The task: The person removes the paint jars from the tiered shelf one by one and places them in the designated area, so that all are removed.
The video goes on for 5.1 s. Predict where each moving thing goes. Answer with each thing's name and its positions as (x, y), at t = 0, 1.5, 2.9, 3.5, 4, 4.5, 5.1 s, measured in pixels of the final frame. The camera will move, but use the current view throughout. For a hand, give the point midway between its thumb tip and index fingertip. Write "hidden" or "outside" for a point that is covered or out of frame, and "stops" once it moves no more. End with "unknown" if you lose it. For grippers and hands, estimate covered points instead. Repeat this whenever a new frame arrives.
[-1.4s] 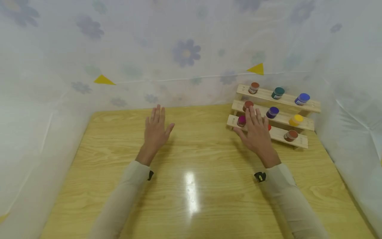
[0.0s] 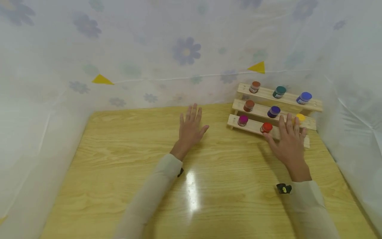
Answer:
left hand: (206, 116) (238, 121) unknown
right hand: (276, 125) (297, 140) (292, 143) stops

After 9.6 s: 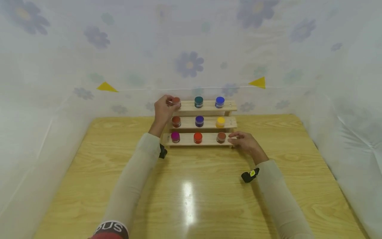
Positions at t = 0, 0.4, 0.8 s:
paint jar with orange-brown lid: (176, 102) (175, 103) (168, 100)
left hand: (179, 102) (178, 102) (172, 100)

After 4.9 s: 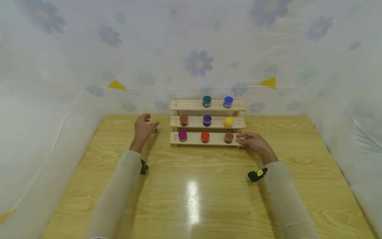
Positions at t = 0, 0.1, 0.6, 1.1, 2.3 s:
left hand: (156, 118) (157, 116) (161, 107) (171, 99) (193, 92)

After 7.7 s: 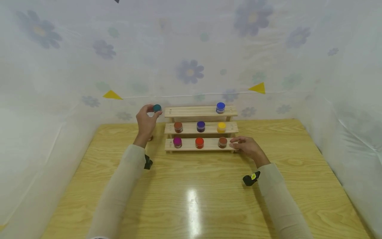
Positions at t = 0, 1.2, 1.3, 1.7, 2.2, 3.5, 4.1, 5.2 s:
paint jar with teal lid: (157, 110) (141, 121) (140, 123) (138, 127) (140, 132) (140, 136) stops
left hand: (160, 109) (143, 121) (143, 123) (140, 127) (142, 131) (142, 135) (141, 130) (149, 116)

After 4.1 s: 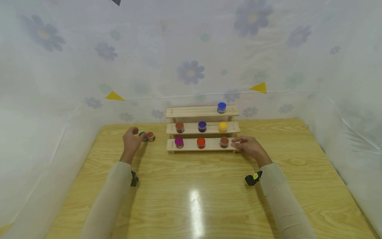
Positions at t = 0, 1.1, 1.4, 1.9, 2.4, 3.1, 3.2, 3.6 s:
left hand: (143, 131) (151, 117) (155, 114) (162, 107) (170, 103) (191, 102) (194, 101) (203, 101)

